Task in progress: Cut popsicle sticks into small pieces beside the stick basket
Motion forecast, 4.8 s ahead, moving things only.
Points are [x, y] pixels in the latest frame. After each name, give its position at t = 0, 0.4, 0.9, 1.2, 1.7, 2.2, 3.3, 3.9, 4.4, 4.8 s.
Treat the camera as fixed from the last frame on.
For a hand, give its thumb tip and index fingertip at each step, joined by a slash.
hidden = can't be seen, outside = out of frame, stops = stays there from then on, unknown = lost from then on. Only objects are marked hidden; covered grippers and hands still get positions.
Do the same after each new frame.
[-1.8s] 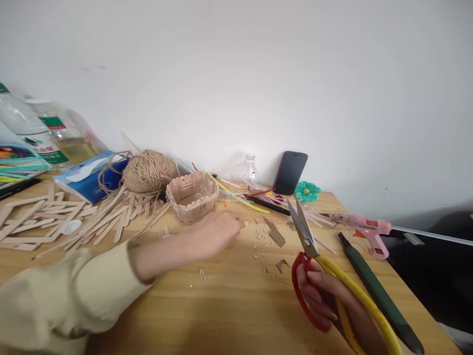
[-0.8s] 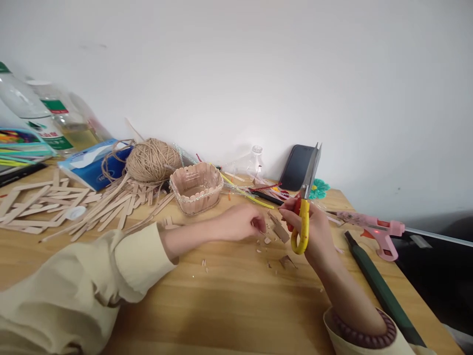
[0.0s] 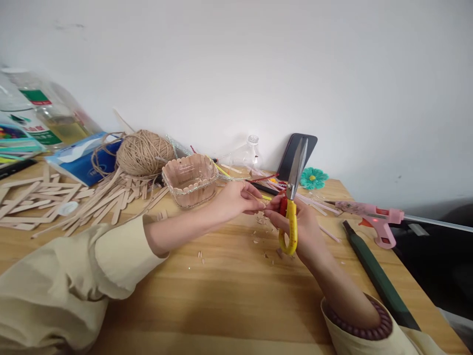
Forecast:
scissors with red and yellow handles: [290, 200] [288, 200] [313, 189] [313, 192] [282, 203] [260, 212] [275, 200] [265, 194] [259, 191] [265, 195]
small trimmed popsicle stick piece: hidden hidden hidden hidden hidden [237, 226] hidden [234, 208] [227, 207] [229, 208]
left hand: [266, 205]/[264, 205] [266, 208]/[265, 211] [250, 244]/[256, 244] [253, 243]/[256, 245] [201, 239]/[208, 245] [236, 228]/[239, 221] [231, 212]/[239, 215] [234, 209]/[233, 208] [227, 207]/[229, 205] [230, 207]/[228, 208]
right hand: [262, 209]/[272, 207] [260, 212]/[269, 207] [282, 199]/[292, 198] [281, 200]/[290, 199] [254, 217]/[263, 213] [233, 234]/[245, 223] [251, 220]/[255, 212] [232, 206]/[243, 206] [227, 203]/[238, 204] [228, 209]/[238, 208]

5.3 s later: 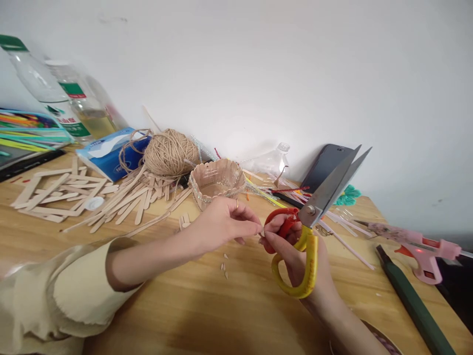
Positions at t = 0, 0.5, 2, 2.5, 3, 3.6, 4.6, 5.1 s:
scissors with red and yellow handles: [306, 220] [309, 219] [271, 238] stops
small trimmed popsicle stick piece: [262, 232] [264, 228] [258, 204] stops
left hand: [263, 228]/[260, 230] [266, 227]/[264, 229] [258, 201]/[255, 204] [259, 202]/[254, 206] stops
right hand: [262, 230]/[269, 232] [262, 229]/[271, 230] [257, 257]/[250, 247] [255, 256]/[251, 249] [255, 255]/[252, 250] [259, 256]/[256, 254] [261, 258]/[259, 256] [256, 256]/[263, 261]

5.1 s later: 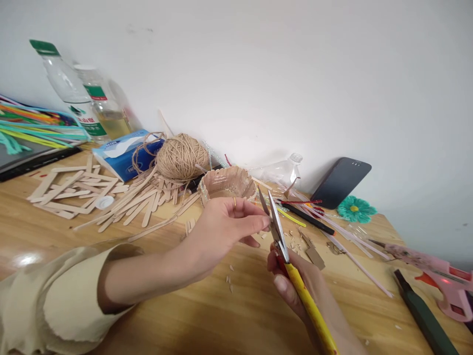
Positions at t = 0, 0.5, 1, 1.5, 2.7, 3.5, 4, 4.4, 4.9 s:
scissors with red and yellow handles: [285, 256] [287, 257] [284, 256] [286, 253] [304, 281] [294, 262] stops
small trimmed popsicle stick piece: [271, 221] [273, 223] [270, 223] [271, 221] [221, 272] [219, 277] stops
tiny wooden stick piece: hidden hidden hidden hidden [230, 286] [230, 286] [232, 290] [233, 294] [235, 299]
left hand: [273, 220]/[268, 221] [276, 221]/[273, 222] [273, 221]/[271, 219] [275, 220]/[272, 222] [217, 271]/[216, 272] [218, 265]/[218, 271] [215, 259]/[220, 267] [215, 267]/[217, 278] [215, 269]/[214, 273]
right hand: [268, 276]/[273, 279] [266, 269]/[282, 282] [262, 267]/[282, 282] [266, 265]/[282, 282] [304, 305]/[308, 286] [250, 289]/[248, 293] [237, 274]/[233, 282] [239, 279]/[236, 289] [240, 285]/[234, 292]

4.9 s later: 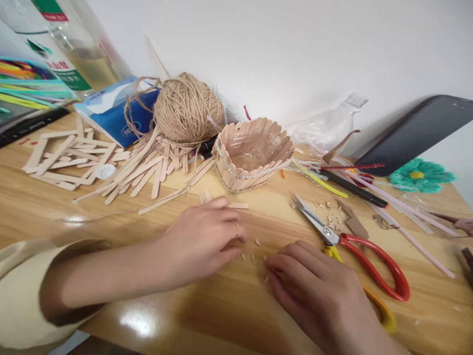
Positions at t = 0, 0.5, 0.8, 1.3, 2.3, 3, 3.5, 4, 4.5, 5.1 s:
tiny wooden stick piece: [265, 257] hidden hidden hidden [265, 259] [265, 259] [275, 264] [285, 258] [273, 261] [272, 261]
left hand: [241, 246]/[239, 250] [242, 252]/[236, 258] [242, 251]/[235, 259] unknown
right hand: [273, 266]/[266, 272] [261, 257]/[255, 264] [260, 257]/[252, 263] [260, 258]/[254, 266] [283, 250]/[275, 253] [280, 257]/[270, 262] [274, 267]/[266, 276] [291, 261]/[281, 270] [290, 258]/[278, 258] [285, 260]/[276, 267]

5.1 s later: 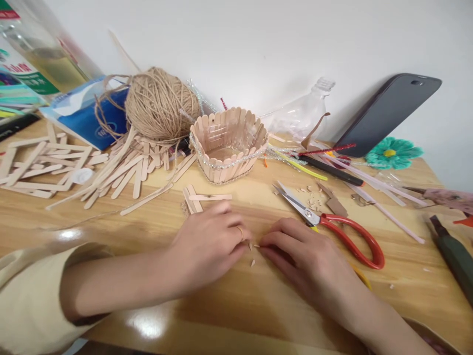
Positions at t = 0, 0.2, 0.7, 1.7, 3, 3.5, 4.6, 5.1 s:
left hand: [248, 240]/[246, 245] [247, 239]/[245, 245] [247, 237]/[245, 243] [244, 237]/[243, 244] [250, 241]/[244, 247] [249, 234]/[246, 240] [242, 228]/[240, 237] [241, 232]/[245, 238]
right hand: [268, 243]/[261, 251] [268, 245]/[260, 251] [268, 242]/[260, 247] [264, 242]/[260, 251] [260, 247]/[254, 252] [264, 245]/[256, 251] [285, 235]/[274, 241] [277, 236]/[267, 241]

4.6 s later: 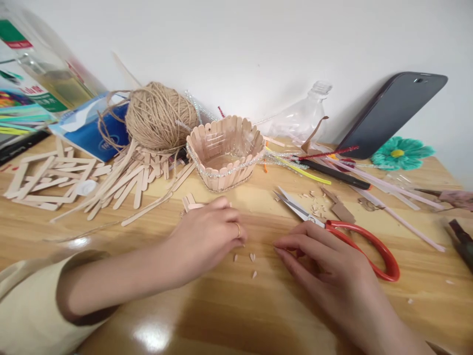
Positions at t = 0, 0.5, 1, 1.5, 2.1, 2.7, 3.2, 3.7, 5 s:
left hand: [241, 238]/[240, 247] [241, 242]/[245, 248] [228, 244]/[232, 256] [228, 247]/[225, 253] [229, 250]/[222, 256] [228, 250]/[221, 255] [230, 254]/[234, 257] [235, 257]/[236, 262] [231, 215]/[238, 217]
right hand: [285, 245]/[275, 252] [278, 246]/[268, 252] [274, 250]/[264, 256] [246, 257]/[242, 267] [243, 255]/[241, 265] [242, 258]/[237, 266] [284, 252]/[276, 254] [311, 263]/[304, 260] [333, 283]/[329, 245]

